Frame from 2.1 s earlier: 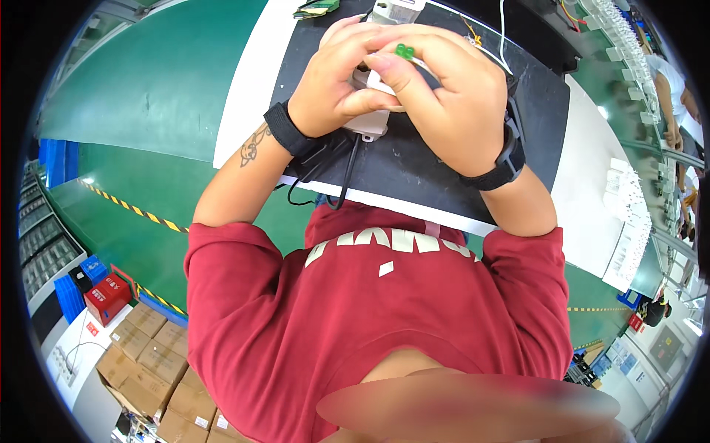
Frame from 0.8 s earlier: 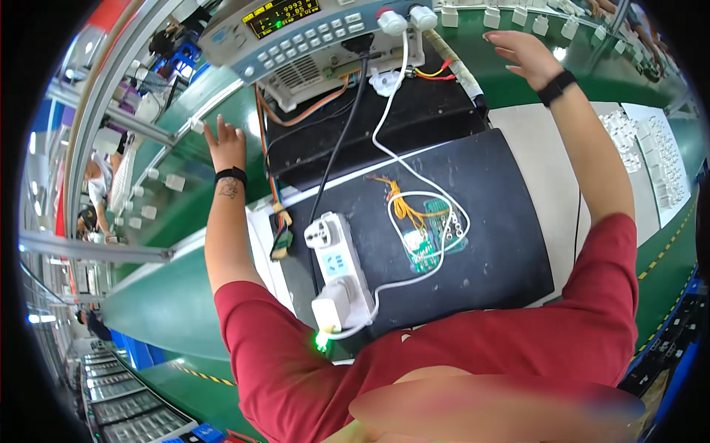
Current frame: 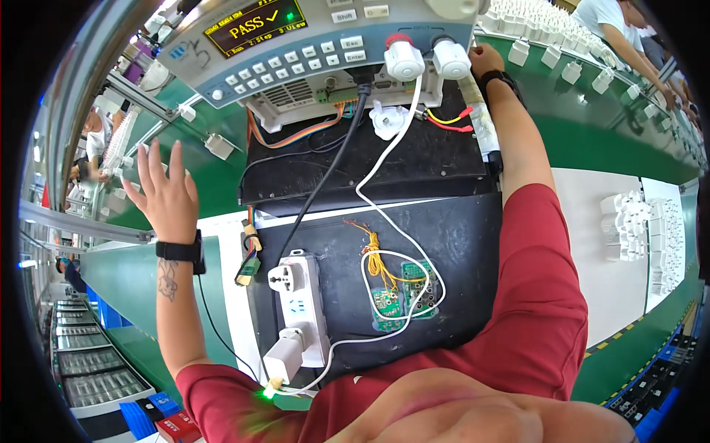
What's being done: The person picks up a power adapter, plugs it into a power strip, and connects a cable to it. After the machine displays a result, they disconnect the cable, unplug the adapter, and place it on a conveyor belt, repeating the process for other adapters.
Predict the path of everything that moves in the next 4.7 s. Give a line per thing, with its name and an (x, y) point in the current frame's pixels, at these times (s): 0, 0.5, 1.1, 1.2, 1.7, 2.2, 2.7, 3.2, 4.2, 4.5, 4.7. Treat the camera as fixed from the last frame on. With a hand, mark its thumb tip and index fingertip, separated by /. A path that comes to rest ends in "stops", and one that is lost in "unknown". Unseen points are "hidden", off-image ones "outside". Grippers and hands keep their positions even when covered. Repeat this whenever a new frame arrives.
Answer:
white test cable with green LED plug: (273, 388) (273, 388) (273, 388) (273, 388) (273, 388) (273, 388) (273, 388) (278, 377) (252, 286) (261, 285) (257, 298)
white power adapter: (284, 357) (284, 357) (284, 357) (284, 357) (284, 357) (284, 357) (284, 357) (284, 357) (284, 357) (293, 334) (285, 332)
white power adapter: hidden hidden (579, 73) (599, 113) (268, 247) (263, 239) (262, 283) stops
left hand: (182, 175)/(177, 142) (212, 221)/(201, 211) (199, 221)/(194, 205) (195, 225)/(192, 207) (258, 251)/(268, 220) (256, 247)/(257, 212) (256, 303)/(262, 254) (284, 330)/(269, 244) (266, 357)/(236, 274) (308, 347)/(297, 316) (305, 349)/(296, 318)
right hand: (467, 52)/(477, 44) (463, 52)/(483, 37) (555, 73)/(571, 63) (555, 112)/(587, 84) (286, 244)/(265, 258) (281, 237)/(269, 259) (300, 353)/(273, 338) (285, 361)/(279, 360) (260, 275)/(260, 258) (265, 281)/(263, 261) (286, 304)/(268, 260)

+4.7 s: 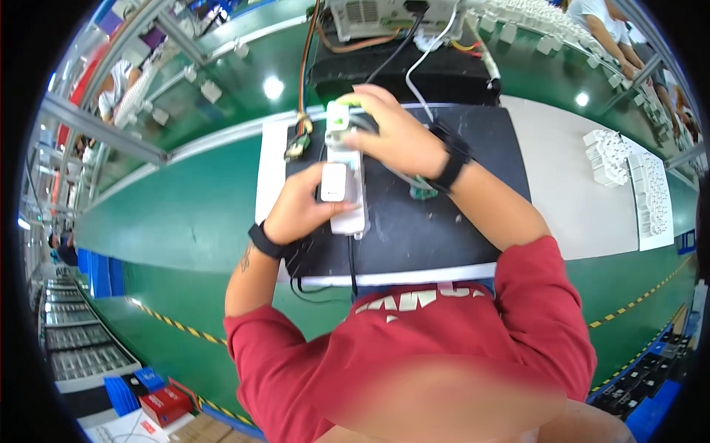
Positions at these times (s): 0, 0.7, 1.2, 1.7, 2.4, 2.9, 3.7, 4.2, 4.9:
white test cable with green LED plug: (339, 109) (338, 116) (338, 116) (338, 116) (338, 116) (338, 116) (337, 115) (362, 87) (332, 175)
white power adapter: (334, 183) (248, 65) (235, 75) (222, 85) stops
white power adapter: hidden hidden hidden (512, 60) (322, 166) (342, 184) (340, 176) (340, 169) (337, 178)
left hand: (348, 208)/(346, 174) (236, 76)/(237, 60) (271, 78)/(275, 71) (248, 105)/(246, 96) (327, 185)/(307, 151) (348, 206)/(339, 173) (350, 208)/(340, 168) (355, 198)/(343, 164) (352, 194)/(322, 148)
right hand: (352, 135)/(345, 98) (513, 38)/(515, 39) (487, 35)/(501, 30) (506, 70)/(520, 45) (415, 92)/(411, 35) (405, 93)/(396, 66) (340, 125)/(337, 113) (340, 110)/(340, 102) (338, 181)/(338, 171)

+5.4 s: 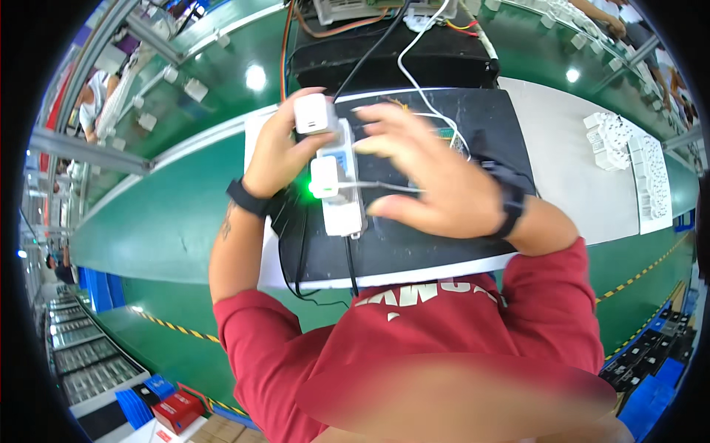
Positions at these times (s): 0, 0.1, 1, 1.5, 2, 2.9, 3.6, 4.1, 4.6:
white power adapter: (314, 114) (254, 88) (236, 68) (230, 62) stops
white power adapter: hidden hidden hidden hidden hidden (276, 76) (319, 101) (329, 107) (326, 108)
left hand: (326, 131)/(317, 85) (283, 105)/(268, 60) (255, 58)/(262, 47) (223, 67)/(220, 62) (264, 65)/(262, 59) (223, 89)/(268, 61) (333, 122)/(313, 85) (340, 132)/(334, 86) (339, 131)/(327, 86)
right hand: (384, 183)/(373, 141) (470, 111)/(464, 77) (467, 7)/(473, 1) (465, 1)/outside (473, 9)/(473, 3) (324, 100)/(293, 102) (372, 99)/(348, 92) (364, 132)/(341, 129) (332, 201)/(322, 183)

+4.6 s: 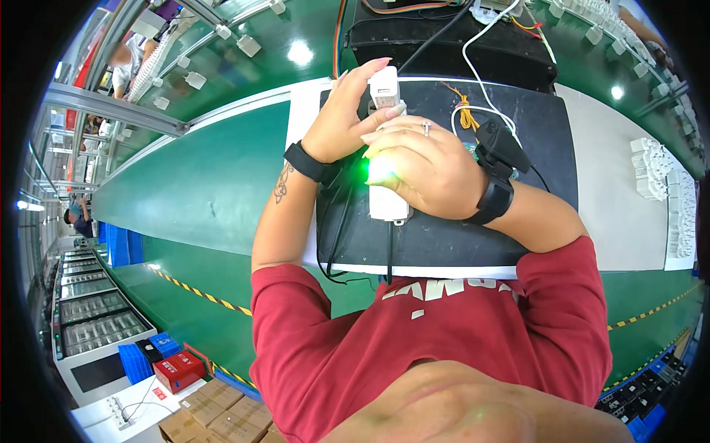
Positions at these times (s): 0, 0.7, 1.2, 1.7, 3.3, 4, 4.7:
white test cable with green LED plug: (378, 169) (383, 160) (382, 157) (390, 158) (390, 63) (385, 83) (390, 89)
left hand: (395, 112)/(386, 64) (396, 112)/(388, 62) (332, 152)/(358, 100) (409, 188)/(390, 109) (408, 187)/(395, 127) (398, 188)/(390, 135) (297, 23)/(299, 19)
right hand: (382, 184)/(376, 163) (378, 173)/(380, 152) (380, 165)/(383, 150) (392, 163)/(388, 153) (385, 69)/(379, 69) (378, 100)/(374, 86) (559, 21)/(567, 20)

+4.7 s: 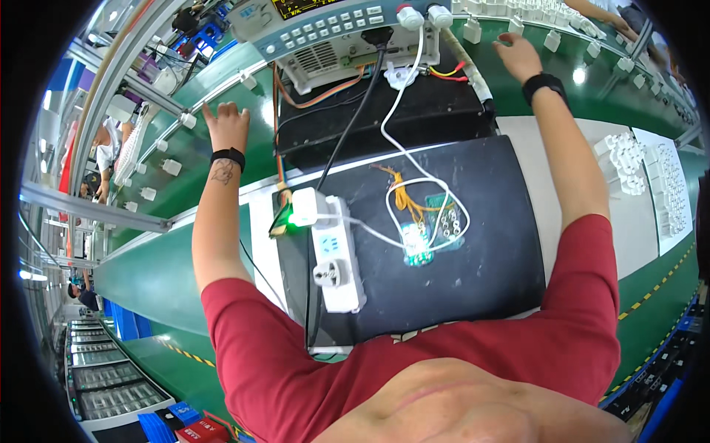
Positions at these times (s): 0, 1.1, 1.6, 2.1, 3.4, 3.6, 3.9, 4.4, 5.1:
white test cable with green LED plug: (298, 219) (298, 219) (298, 219) (298, 219) (270, 220) (302, 270) (306, 272) (310, 277) (306, 300)
white power adapter: (307, 205) (307, 205) (307, 205) (307, 205) (307, 204) (305, 202) (298, 223) (298, 223) (241, 163)
white power adapter: hidden (431, 239) (297, 271) (317, 273) (320, 272) (320, 272) (320, 272) (320, 276) (312, 283)
left hand: (239, 120)/(242, 114) (330, 297)/(322, 234) (300, 279)/(274, 243) (325, 295)/(304, 253) (329, 212)/(310, 170) (324, 212)/(302, 166) (317, 294)/(296, 232) (338, 286)/(308, 233) (274, 176)/(247, 128)
right hand: (492, 41)/(501, 35) (455, 234)/(452, 227) (359, 233)/(322, 201) (369, 231)/(352, 206) (283, 199)/(287, 197) (302, 268)/(303, 258) (311, 270)/(310, 259) (314, 273)/(314, 266) (342, 302)/(312, 265)

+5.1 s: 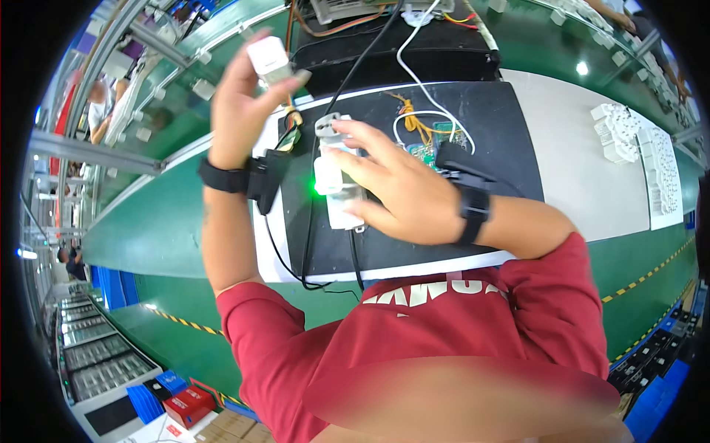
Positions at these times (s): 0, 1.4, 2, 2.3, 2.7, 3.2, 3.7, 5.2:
white test cable with green LED plug: (323, 186) (323, 186) (323, 186) (323, 186) (326, 184) (328, 180) (322, 79) (320, 115)
white power adapter: (270, 60) hidden hidden (228, 70) stops
white power adapter: (330, 173) (330, 173) (330, 173) (330, 173) (330, 173) (338, 187) (336, 170) hidden
white power adapter: hidden (519, 6) (275, 82) (321, 103) (327, 107) stops
left hand: (296, 81)/(276, 37) (266, 52)/(264, 41) (280, 93)/(266, 60) (333, 121)/(318, 81) (300, 182)/(283, 128) (348, 199)/(311, 140) (350, 204)/(318, 137) (263, 62)/(263, 58)
right hand: (357, 201)/(332, 155) (510, 25)/(531, 6) (333, 73)/(296, 45) (376, 89)/(355, 71) (338, 193)/(325, 171) (334, 188)/(327, 175) (320, 88)/(322, 87) (505, 29)/(517, 26)

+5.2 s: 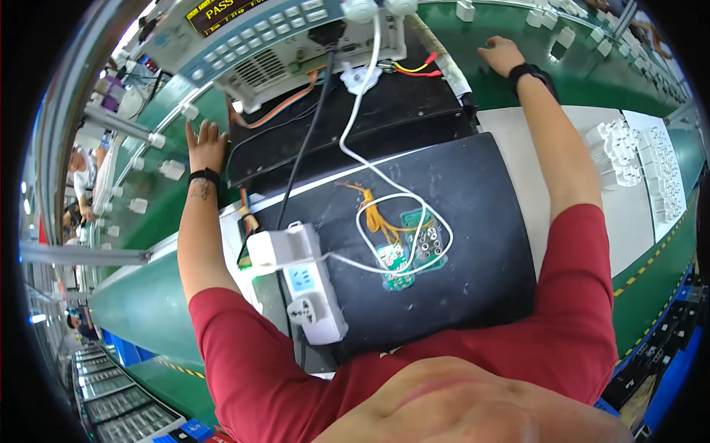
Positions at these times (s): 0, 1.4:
left hand: (216, 140)/(216, 135) (145, 280)/(129, 280)
right hand: (475, 48)/(488, 39) (536, 175)/(594, 115)

